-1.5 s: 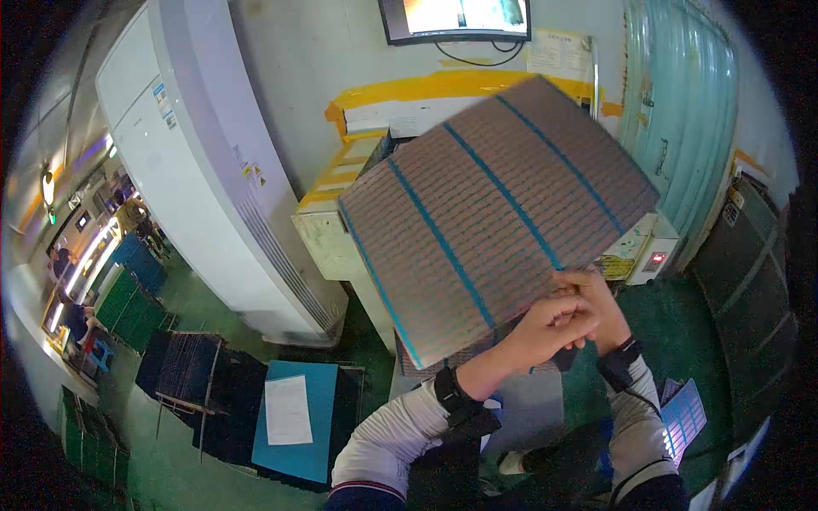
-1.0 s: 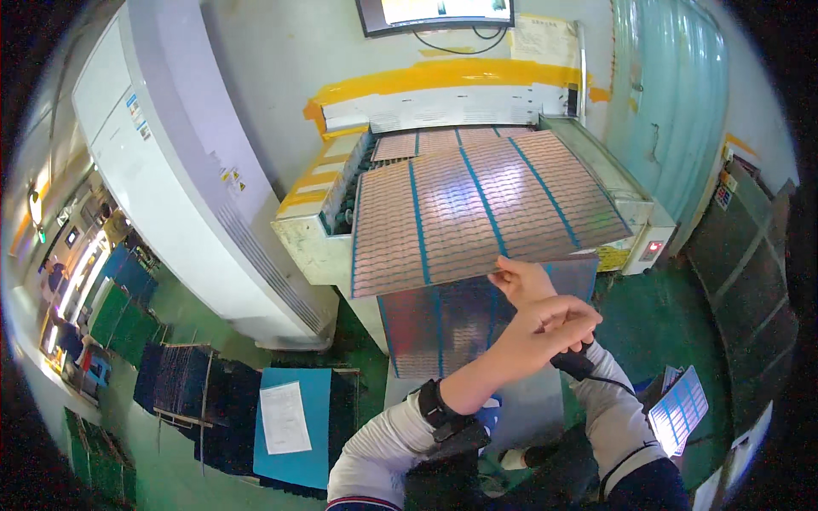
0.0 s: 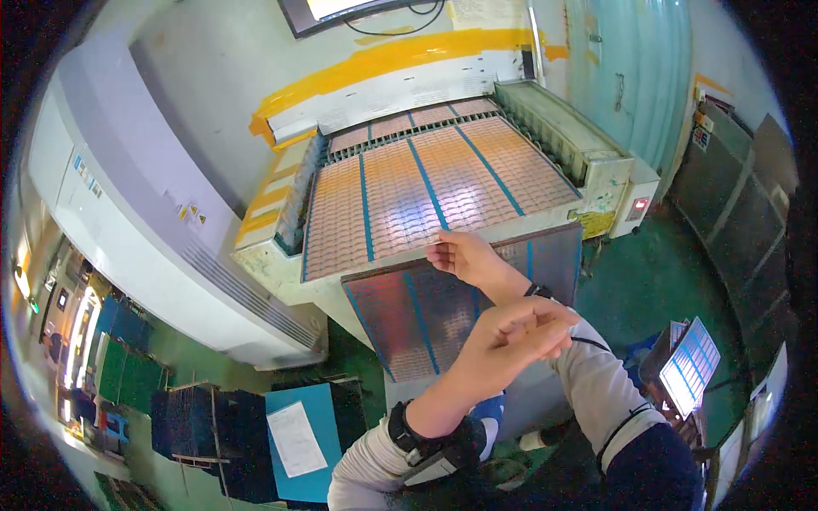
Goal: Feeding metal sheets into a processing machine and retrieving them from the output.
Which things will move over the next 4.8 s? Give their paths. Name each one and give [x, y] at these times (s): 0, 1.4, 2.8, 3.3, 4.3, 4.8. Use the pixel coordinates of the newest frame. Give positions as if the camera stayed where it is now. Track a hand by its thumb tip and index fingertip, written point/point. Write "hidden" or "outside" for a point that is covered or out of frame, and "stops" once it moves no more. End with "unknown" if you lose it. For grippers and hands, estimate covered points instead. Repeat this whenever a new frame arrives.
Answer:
copper sheet with blue stripes: [428, 183] [415, 142] stops
copper sheet with blue stripes: hidden [480, 301] [430, 275] [454, 218] [443, 223] [442, 212]
left hand: [560, 329]/[574, 319] [504, 278]/[520, 277] [571, 293]/[576, 297] [602, 348]/[602, 344] [601, 348]/[600, 345] [592, 345]/[594, 338]
right hand: [441, 230]/[436, 241] [576, 264]/[584, 256] [509, 282]/[514, 280] [562, 309]/[523, 291] [502, 272]/[480, 277] [486, 253]/[476, 257]

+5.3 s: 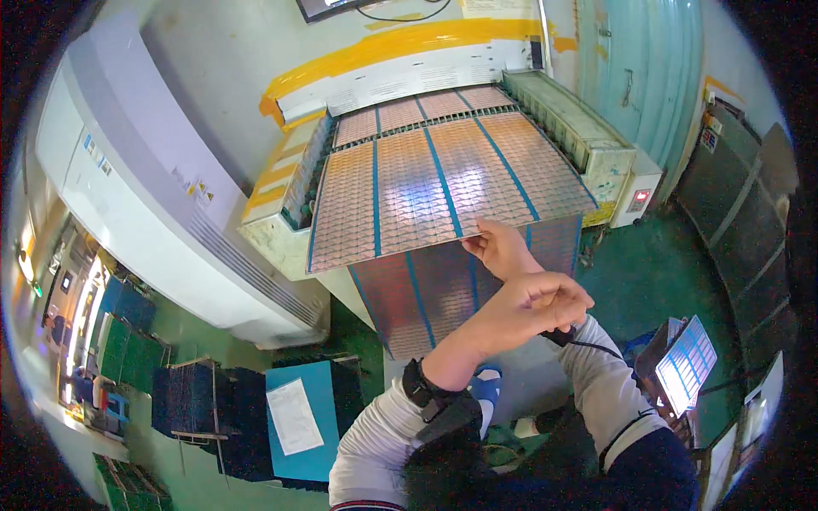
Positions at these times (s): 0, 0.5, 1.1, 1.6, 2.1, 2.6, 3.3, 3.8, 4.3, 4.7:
copper sheet with blue stripes: [442, 179] [434, 173] [424, 108] stops
copper sheet with blue stripes: [441, 291] [441, 291] [441, 291] [513, 282] [529, 293] [544, 303] [505, 274] [368, 177] [437, 159] [475, 192]
left hand: [580, 314]/[587, 309] [579, 305]/[587, 301] [517, 260]/[533, 263] [471, 234]/[493, 238] [479, 247]/[478, 242] [444, 293]/[437, 279] [442, 324]/[434, 318] [280, 277]/[274, 278] [374, 244]/[382, 242] [445, 273]/[449, 271]
right hand: [481, 217]/[472, 219] [474, 207]/[468, 208] [535, 226]/[527, 232] [570, 244]/[580, 229] [581, 254]/[584, 253] [595, 284]/[596, 283] [615, 365]/[613, 371] [636, 402]/[640, 404] [640, 398]/[646, 403] [648, 400]/[651, 407]

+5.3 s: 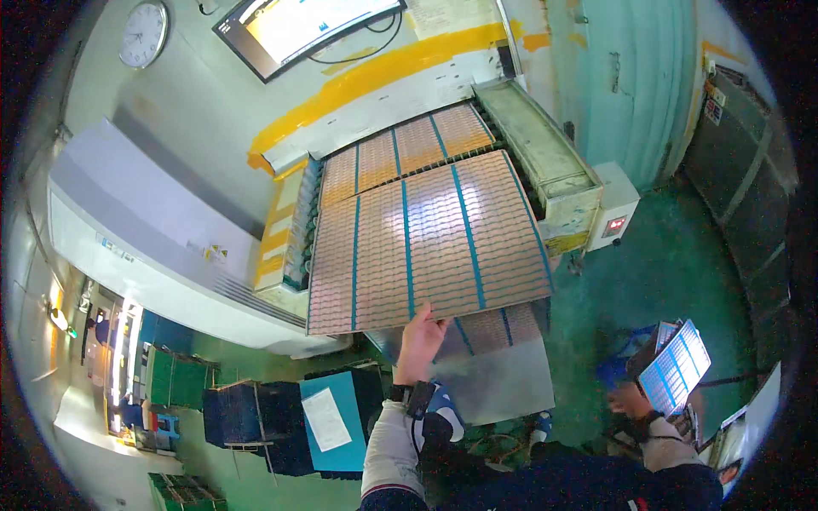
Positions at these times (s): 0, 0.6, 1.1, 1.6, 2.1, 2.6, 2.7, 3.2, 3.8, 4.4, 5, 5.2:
copper sheet with blue stripes: [415, 245] [408, 242] [400, 231] [398, 228] [390, 229] stops
copper sheet with blue stripes: [479, 332] [479, 332] [479, 332] [479, 332] [467, 332] [467, 347] [465, 353] [461, 360] [461, 358] [399, 221] [423, 274] [419, 274]
left hand: [423, 303]/[429, 303] [425, 291]/[430, 284] [428, 278]/[434, 272] [431, 291]/[434, 283] [406, 308]/[412, 303] [417, 313]/[423, 308] [417, 314]/[423, 310] [417, 318]/[422, 314] [406, 322]/[411, 323] [467, 385]/[489, 380] [454, 383]/[483, 377] [460, 372]/[485, 364]
right hand: [615, 387]/[616, 392] [567, 262]/[555, 269] [556, 273]/[560, 264] [552, 283]/[559, 267] [543, 314]/[547, 301] [466, 351]/[471, 343] [468, 354]/[474, 347] [468, 355]/[472, 346] [474, 350]/[471, 340] [491, 274]/[490, 261] [476, 355]/[469, 353] [478, 363]/[470, 353]

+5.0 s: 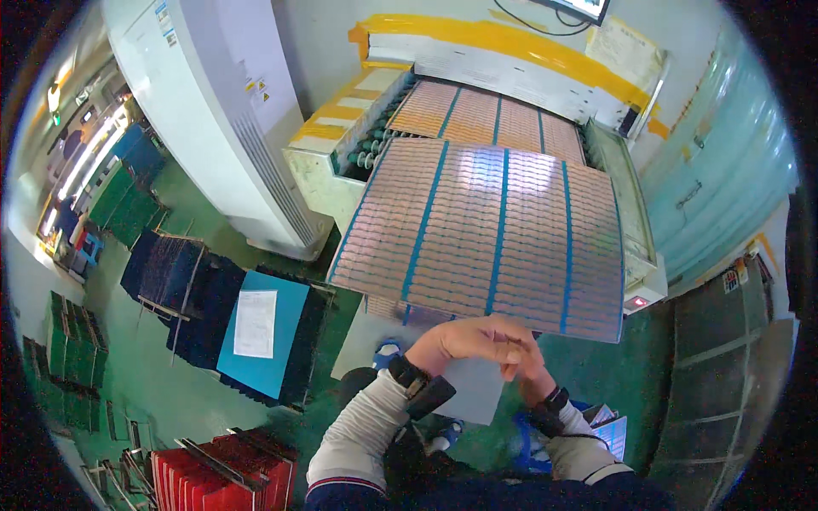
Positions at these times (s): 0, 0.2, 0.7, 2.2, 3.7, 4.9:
copper sheet with blue stripes: [492, 236] [493, 231] [502, 213] [499, 167] [505, 140] [505, 140]
left hand: [517, 359]/[533, 365] [523, 349]/[537, 353] [511, 325]/[531, 329] [457, 236]/[465, 240] [448, 254]/[455, 255] [455, 257]/[462, 259]
right hand: [502, 340]/[492, 336] [502, 349]/[493, 336] [479, 334]/[482, 314] [482, 242]/[472, 244] [486, 285]/[484, 267] [565, 301]/[575, 291]

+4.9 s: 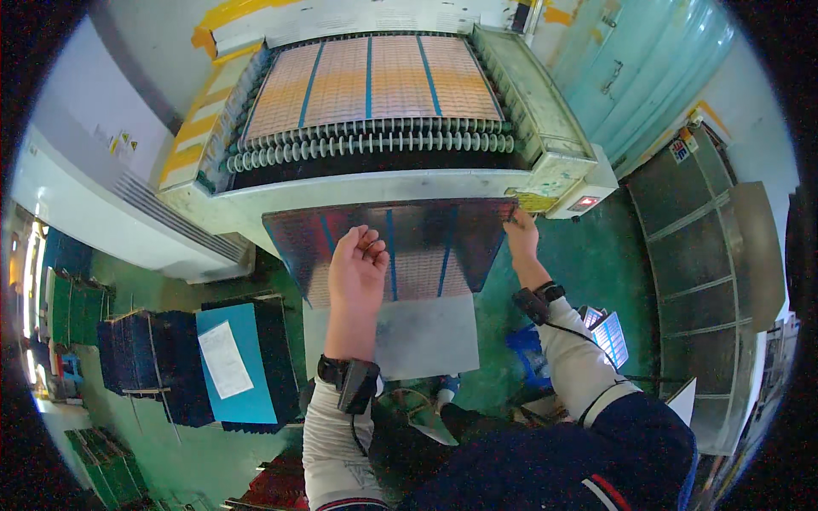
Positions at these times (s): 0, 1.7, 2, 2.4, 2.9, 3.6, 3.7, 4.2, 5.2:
copper sheet with blue stripes: [396, 252] [393, 260] [374, 286] [379, 279] [314, 222] [326, 175] [342, 162] [363, 141] [378, 86]
left hand: [352, 232]/[361, 230] [327, 224]/[324, 209] [359, 243]/[351, 230] [309, 251]/[307, 251] [418, 316]/[432, 302] [401, 325]/[416, 295] [406, 320]/[420, 292] [396, 290]/[415, 264] [411, 266]/[425, 245]
right hand: [505, 223]/[513, 209] [475, 245]/[477, 234] [385, 261]/[381, 252] [367, 250]/[365, 243] [363, 265]/[361, 261] [379, 245]/[378, 246] [400, 219]/[397, 222] [396, 187]/[389, 195] [388, 171]/[377, 179]

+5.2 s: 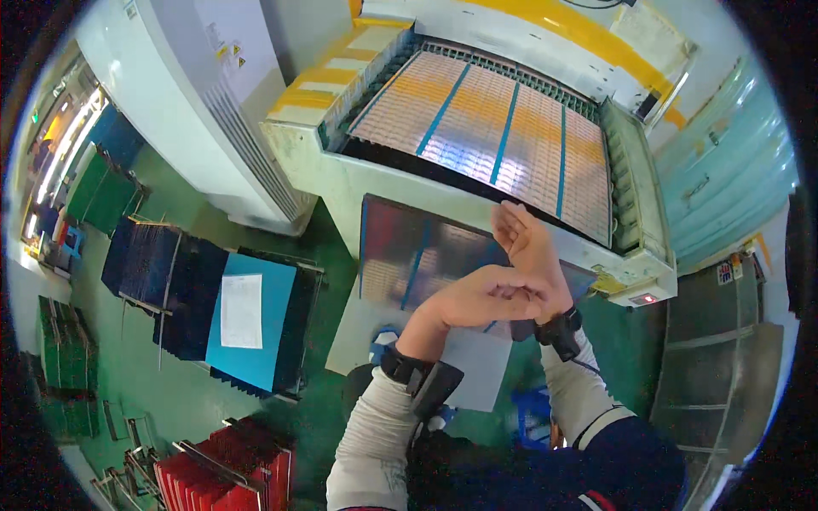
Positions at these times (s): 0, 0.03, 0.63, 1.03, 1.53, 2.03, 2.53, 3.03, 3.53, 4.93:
copper sheet with blue stripes: [454, 262] [454, 262] [454, 262] [465, 278] [477, 279] [487, 284] [463, 272] [545, 233] [556, 162] [486, 166]
left hand: [532, 314]/[546, 298] [532, 316]/[546, 300] [526, 303]/[529, 293] [541, 255]/[541, 259] [547, 274]/[542, 264] [513, 321]/[510, 301] [469, 288]/[467, 277] [497, 243]/[495, 220] [464, 232]/[462, 189] [459, 238]/[449, 236]
right hand: [521, 212]/[505, 213] [518, 218]/[502, 220] [485, 276]/[491, 254] [481, 281]/[481, 267] [473, 298]/[482, 274] [465, 322]/[475, 302] [471, 402]/[469, 403] [474, 416]/[474, 413] stops

